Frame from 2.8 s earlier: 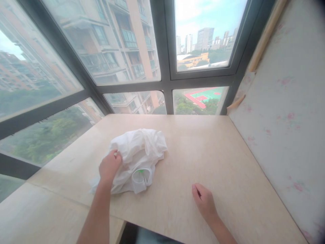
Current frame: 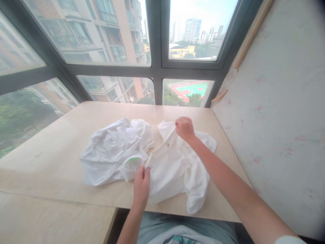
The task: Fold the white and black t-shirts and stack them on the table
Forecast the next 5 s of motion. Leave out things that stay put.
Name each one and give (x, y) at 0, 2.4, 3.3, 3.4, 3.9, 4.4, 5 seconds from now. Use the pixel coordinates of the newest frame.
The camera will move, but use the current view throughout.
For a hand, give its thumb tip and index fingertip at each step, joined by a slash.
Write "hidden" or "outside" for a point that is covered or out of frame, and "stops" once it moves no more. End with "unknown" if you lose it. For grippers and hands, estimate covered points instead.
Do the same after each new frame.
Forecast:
white t-shirt with small chest logo: (178, 166) (186, 118) (183, 153) (182, 154) (183, 155) (185, 156) (183, 154)
right hand: (178, 126)/(175, 126) outside (199, 122)/(198, 118) (196, 131)/(194, 127) (190, 154)/(189, 147) (199, 167)/(198, 159) (253, 211)/(245, 195)

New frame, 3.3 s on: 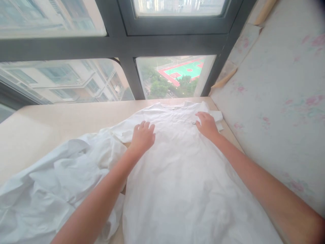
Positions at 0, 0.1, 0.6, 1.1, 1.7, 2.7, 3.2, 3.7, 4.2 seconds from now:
white t-shirt with small chest logo: (180, 169) (180, 174) (182, 177) (184, 183) (182, 178) (183, 182) (179, 181) (185, 190) (185, 186)
left hand: (152, 134)/(153, 128) (150, 149)/(150, 140) (130, 167)/(129, 154) outside/(131, 226) outside outside outside outside outside
right hand: (197, 122)/(195, 116) (195, 137)/(192, 130) (191, 177)/(188, 164) (206, 200)/(203, 184) outside/(280, 238) outside outside outside outside

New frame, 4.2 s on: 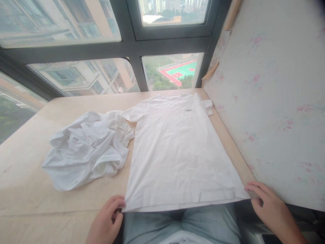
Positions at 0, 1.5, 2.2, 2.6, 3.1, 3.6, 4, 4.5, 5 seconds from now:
white t-shirt with small chest logo: (177, 148) (177, 146) (175, 146) (176, 145) (178, 146) (179, 148) (177, 149) (170, 140) (166, 137)
left hand: (119, 210)/(124, 207) (131, 158)/(132, 155) (144, 187)/(143, 180) (134, 208)/(137, 201) (120, 210)/(122, 209) (125, 210)/(131, 210) (140, 140)/(140, 135) (130, 123)/(130, 123) (130, 123)/(131, 123)
right hand: (255, 195)/(245, 187) (252, 208)/(244, 197) (247, 195)/(241, 188) (257, 195)/(254, 188) (261, 195)/(256, 189) (253, 194)/(245, 189) (189, 154)/(184, 151) (137, 112)/(134, 111) (127, 108)/(127, 109)

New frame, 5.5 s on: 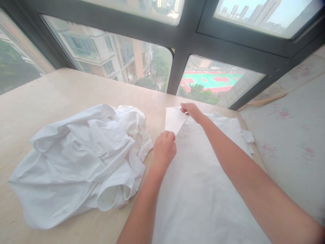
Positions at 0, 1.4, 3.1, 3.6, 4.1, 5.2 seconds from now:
white t-shirt with small chest logo: (206, 173) (209, 179) (210, 176) stops
left hand: (169, 143)/(174, 141) (144, 237)/(146, 228) unknown
right hand: (180, 106)/(182, 113) (167, 140)/(161, 138) (181, 101)/(179, 100) (198, 115)/(197, 114) (205, 113)/(202, 109) (198, 112)/(198, 115)

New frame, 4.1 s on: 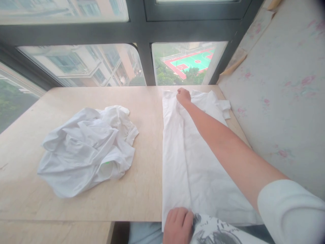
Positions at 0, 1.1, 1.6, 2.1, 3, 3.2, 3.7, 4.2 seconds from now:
right hand: (180, 97)/(177, 94) (175, 98)/(175, 100) (178, 102)/(177, 97) (166, 119)/(166, 113) (162, 100)/(167, 94) (161, 103)/(165, 97) (201, 154)/(200, 142) (201, 156)/(201, 144)

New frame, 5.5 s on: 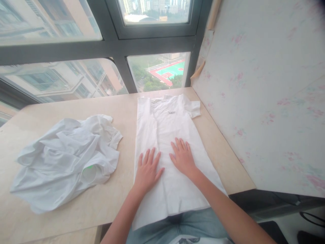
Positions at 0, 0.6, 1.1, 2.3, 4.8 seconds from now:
white t-shirt with small chest logo: (169, 150) (169, 152) (168, 147) (166, 147) (163, 146)
right hand: (171, 155)/(172, 144) (153, 112)/(155, 106) (159, 101)/(160, 97) (192, 113)/(191, 114) (192, 102)/(191, 101)

